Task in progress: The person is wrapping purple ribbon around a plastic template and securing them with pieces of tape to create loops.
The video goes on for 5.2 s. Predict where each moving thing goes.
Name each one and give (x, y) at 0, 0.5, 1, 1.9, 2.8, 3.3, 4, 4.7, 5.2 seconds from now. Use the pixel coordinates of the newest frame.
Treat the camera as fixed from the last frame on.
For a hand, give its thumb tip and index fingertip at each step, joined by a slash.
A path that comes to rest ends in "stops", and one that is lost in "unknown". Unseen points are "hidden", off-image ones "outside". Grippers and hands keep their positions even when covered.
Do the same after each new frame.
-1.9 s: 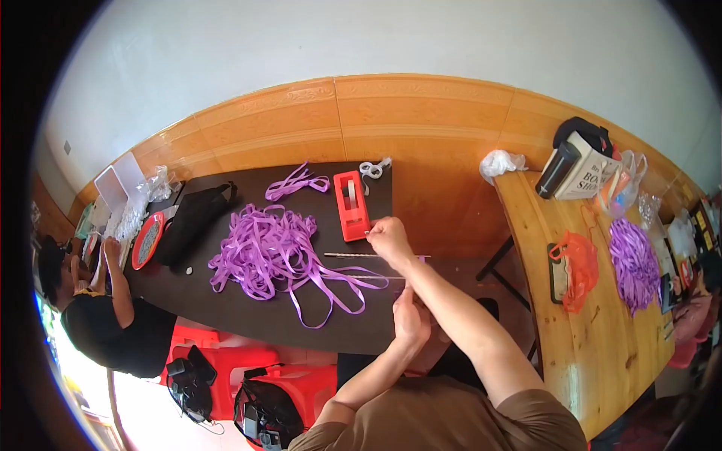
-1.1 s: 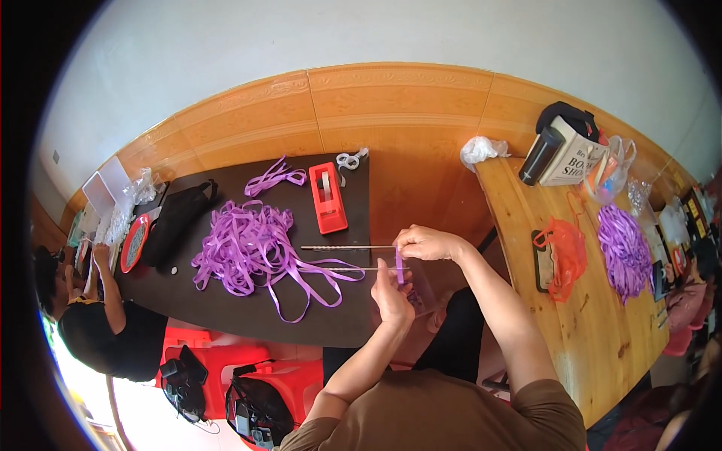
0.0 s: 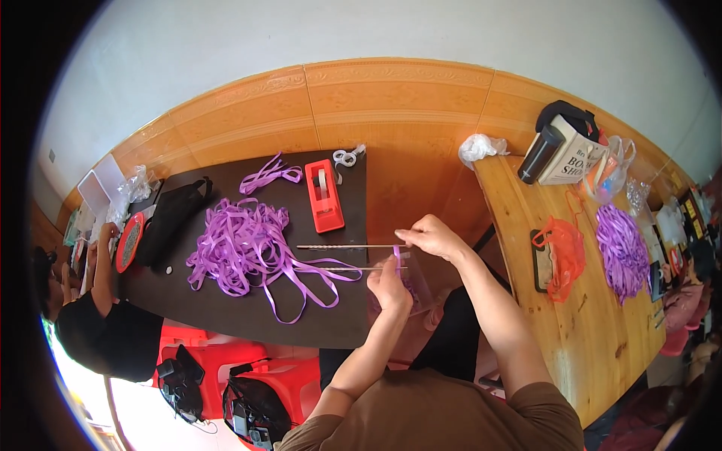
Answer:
left hand: (392, 257)/(395, 259) (390, 256)/(393, 263) (393, 263)/(395, 265) (396, 265)/(397, 264) (399, 265)/(400, 265) (396, 263)/(399, 262) (394, 266)/(397, 264) (429, 304)/(433, 302) (346, 304)/(341, 290)
right hand: (399, 236)/(410, 250) (408, 256)/(408, 259) (401, 259)/(398, 260) (404, 247)/(392, 229) (400, 260)/(400, 260) (396, 256)/(397, 257) (400, 249)/(391, 234) (396, 255)/(395, 247) (419, 271)/(420, 263)

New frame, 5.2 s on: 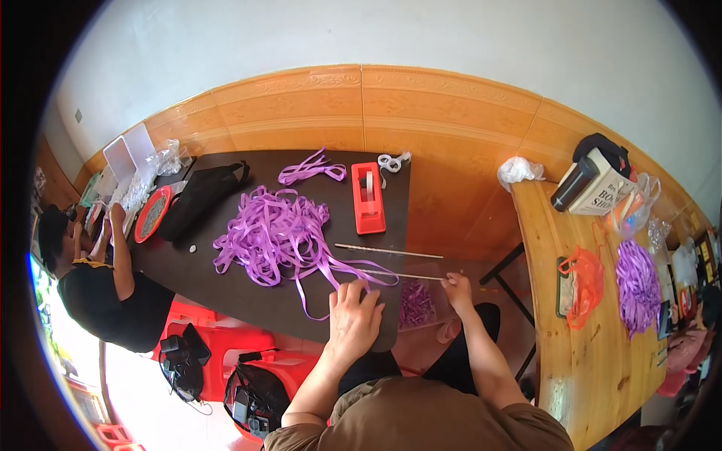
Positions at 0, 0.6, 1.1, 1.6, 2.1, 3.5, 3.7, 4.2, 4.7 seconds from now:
purple ribbon: (373, 272) (370, 270) (357, 270) (398, 298) (438, 309) (449, 308) (449, 321) (442, 311) (443, 316)
right hand: (444, 283)/(446, 276) (385, 302)/(387, 288) (380, 301)/(383, 300) (468, 313)/(468, 314) (478, 334)/(478, 329) (463, 313)/(460, 302) (451, 323)/(447, 310) (449, 314)/(448, 307) (451, 316)/(450, 309)

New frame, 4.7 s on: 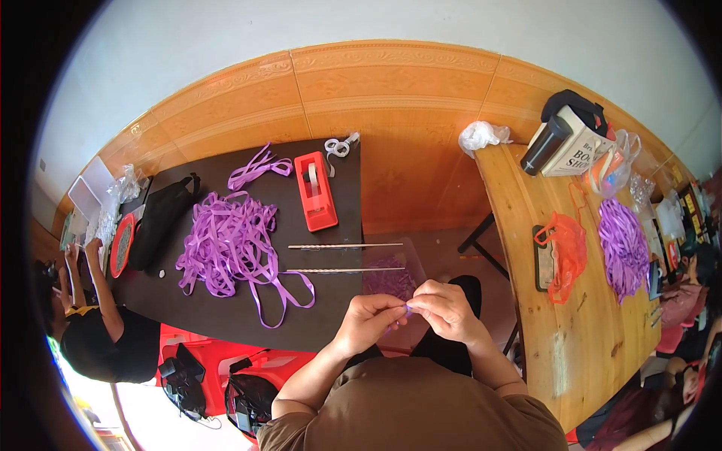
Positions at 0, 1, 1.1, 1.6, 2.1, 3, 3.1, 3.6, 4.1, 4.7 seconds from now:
purple ribbon: (408, 310) (422, 293) (421, 289) (400, 254) (392, 260) (391, 284) (393, 285) (393, 273) (395, 273) (389, 273)
left hand: (402, 312)/(407, 311) (415, 316)/(421, 314) (415, 314)/(420, 313) (403, 277)/(405, 276) (395, 278)/(400, 276) (393, 318)/(388, 312) (395, 314)/(389, 304) (393, 287)/(399, 283) (394, 291)/(402, 292) (379, 301)/(385, 281)
right hand: (418, 309)/(414, 303) (435, 271)/(429, 266) (435, 268)/(428, 263) (406, 230)/(397, 227) (392, 266)/(389, 264) (395, 336)/(396, 336) (395, 341)/(396, 341) (395, 350)/(392, 349) (411, 287)/(409, 278) (396, 270)/(395, 268)

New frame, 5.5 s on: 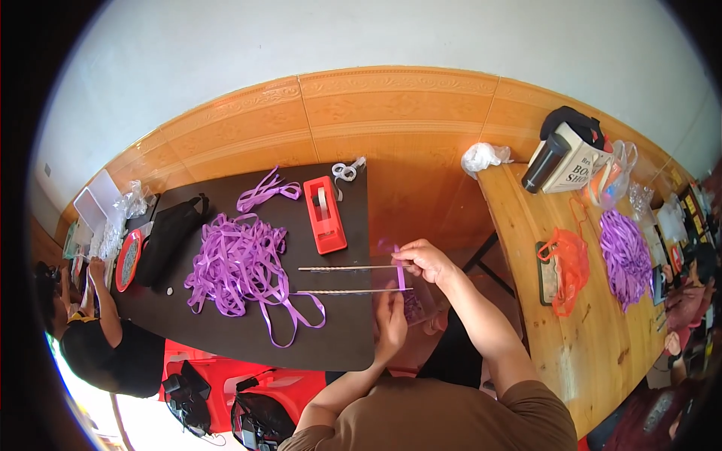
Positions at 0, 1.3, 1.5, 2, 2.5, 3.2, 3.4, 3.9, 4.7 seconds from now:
purple ribbon: (400, 272) (403, 298) (404, 300) (402, 263) (402, 270) (402, 278) stops
left hand: (400, 296)/(399, 285) (408, 346)/(418, 345) (411, 355)/(421, 349) (404, 307)/(407, 298) (399, 277)/(390, 263) (401, 287)/(404, 281) (400, 289)/(403, 282) (400, 298)/(403, 288) (385, 289)/(403, 292)
right hand: (394, 255)/(395, 261) (410, 325)/(405, 317) (405, 324)/(404, 315) (400, 256)/(402, 256) (397, 258)/(397, 262) (413, 293)/(411, 286) (404, 301)/(407, 294) (405, 302)/(403, 306) (402, 297)/(401, 305)

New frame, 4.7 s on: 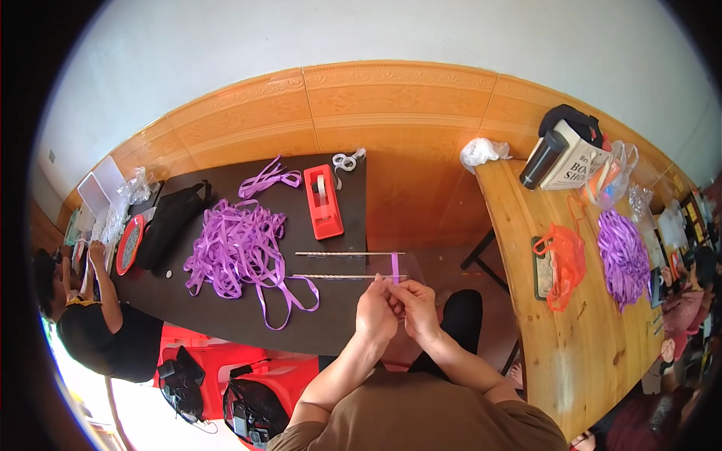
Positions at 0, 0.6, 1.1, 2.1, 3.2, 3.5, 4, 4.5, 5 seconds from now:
left hand: (379, 276)/(396, 280) (374, 276)/(399, 279) (374, 275)/(402, 273) (372, 276)/(400, 276) (389, 263)/(394, 274) (391, 265)/(387, 271) (392, 265)/(388, 272) (387, 266)/(392, 267) (392, 269)/(396, 272)
right hand: (396, 284)/(394, 292) (355, 224)/(353, 221) (324, 202)/(325, 207) (358, 230)/(361, 236) (400, 263)/(401, 265) (396, 259)/(403, 262) (405, 248)/(412, 266) (407, 266)/(405, 266) (394, 269)/(390, 269)

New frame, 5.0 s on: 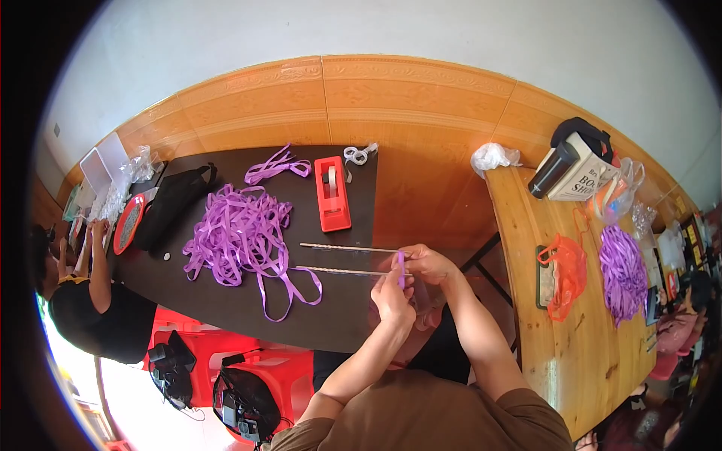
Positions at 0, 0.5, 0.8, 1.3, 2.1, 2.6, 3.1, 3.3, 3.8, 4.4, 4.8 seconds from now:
purple ribbon: (307, 286) (307, 286) (307, 286) (307, 286) (307, 286) (307, 286) (307, 286) (307, 286) (307, 286) (312, 276) (345, 304)
left hand: (397, 267)/(401, 270) (400, 267)/(400, 268) (400, 269)/(399, 268) (405, 269)/(402, 267) (404, 269)/(403, 271) (401, 269)/(403, 270) (398, 270)/(401, 275) (393, 277)/(396, 281) (442, 363)/(449, 358) (343, 312)/(341, 308) (420, 363)/(421, 360)
right hand: (399, 267)/(394, 267) (396, 262)/(386, 259) (399, 259)/(387, 229) (398, 257)/(389, 254) (395, 266)/(398, 264) (412, 268)/(408, 266) (394, 273)/(378, 265) (396, 259)/(387, 263) (404, 264)/(400, 251) (424, 275)/(427, 266) (383, 326)/(373, 317)

